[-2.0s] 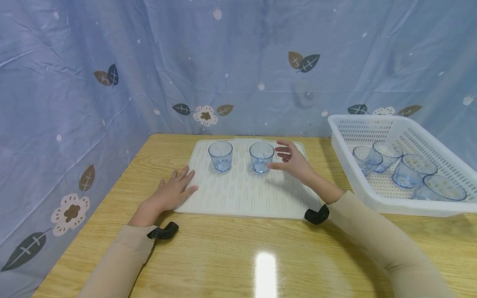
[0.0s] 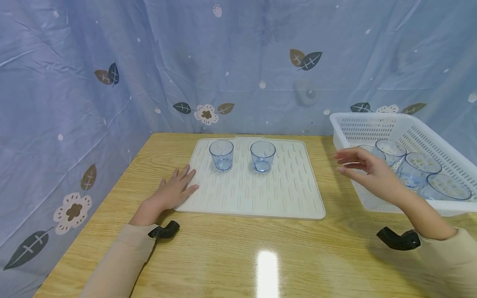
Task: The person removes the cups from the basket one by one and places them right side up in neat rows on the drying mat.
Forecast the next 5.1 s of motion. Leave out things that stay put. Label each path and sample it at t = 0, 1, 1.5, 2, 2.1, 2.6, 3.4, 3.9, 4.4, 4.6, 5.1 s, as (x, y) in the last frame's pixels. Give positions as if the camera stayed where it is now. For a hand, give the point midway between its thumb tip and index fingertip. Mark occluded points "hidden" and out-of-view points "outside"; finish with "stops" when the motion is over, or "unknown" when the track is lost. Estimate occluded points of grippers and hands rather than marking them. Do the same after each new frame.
clear blue cup: (370, 151) (370, 151) (370, 151) (370, 151) (370, 151) (367, 158) (368, 161) (370, 157) (376, 155) (380, 156) (386, 155)
right hand: (341, 163) (385, 158) (387, 160) (381, 161) (380, 161) (376, 157) (375, 160) (377, 154) (385, 149) (386, 149) (393, 146)

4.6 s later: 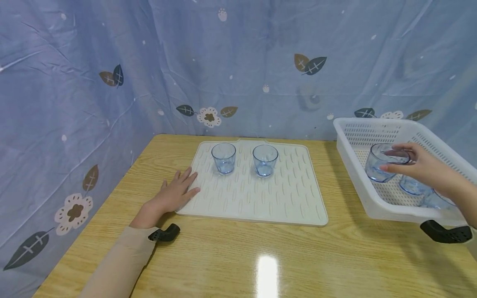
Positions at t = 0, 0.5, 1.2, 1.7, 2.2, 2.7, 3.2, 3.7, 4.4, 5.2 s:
clear blue cup: (385, 161) (391, 161) (397, 158) (389, 157) (373, 154) (353, 155) (330, 156) (310, 159) (305, 160) (303, 163)
right hand: (391, 155) (398, 152) (394, 148) (382, 148) (369, 145) (350, 147) (327, 149) (308, 152) (303, 153) (301, 157)

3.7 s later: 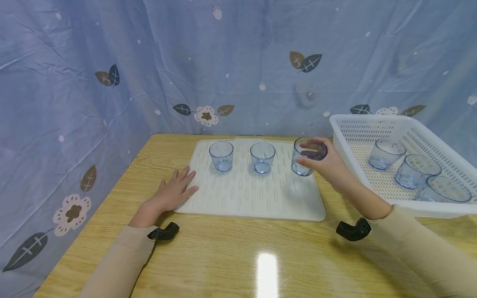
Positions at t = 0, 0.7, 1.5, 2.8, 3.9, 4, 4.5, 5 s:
right hand: (305, 149) (300, 150) (298, 154) (304, 154) (315, 148) (312, 151) (307, 165) (324, 167)

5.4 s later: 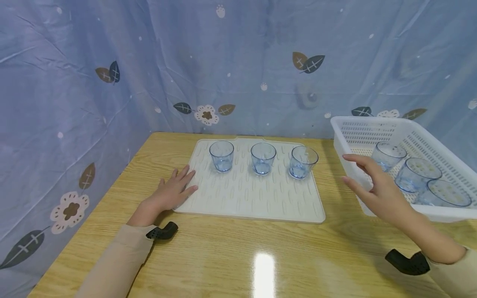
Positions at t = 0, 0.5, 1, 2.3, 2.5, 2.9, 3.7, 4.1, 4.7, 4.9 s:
right hand: (346, 168) (364, 168) (381, 165) (414, 158) (416, 161) unknown

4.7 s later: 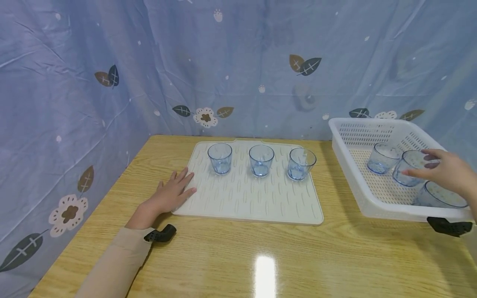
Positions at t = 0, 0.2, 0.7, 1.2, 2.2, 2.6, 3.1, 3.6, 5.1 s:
clear blue cup: (414, 168) (415, 167) (413, 162) (405, 160) (384, 156) (365, 156) (340, 156) (315, 159) (242, 174)
right hand: (420, 160) (418, 156) (417, 150) (405, 148) (379, 146) (363, 148) (336, 150) (310, 153) (236, 172)

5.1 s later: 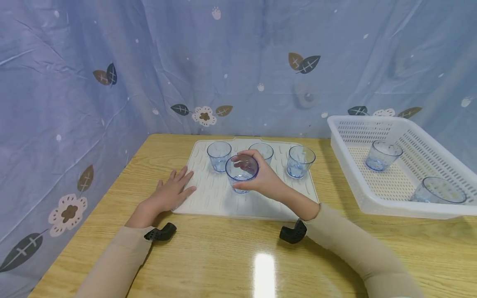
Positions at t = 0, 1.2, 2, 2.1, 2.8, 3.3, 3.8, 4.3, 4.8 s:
clear blue cup: (241, 172) (210, 188) (208, 191) stops
right hand: (235, 170) (205, 185) (204, 190) (203, 190) (213, 186) (232, 180) (261, 183) (292, 184) (334, 161)

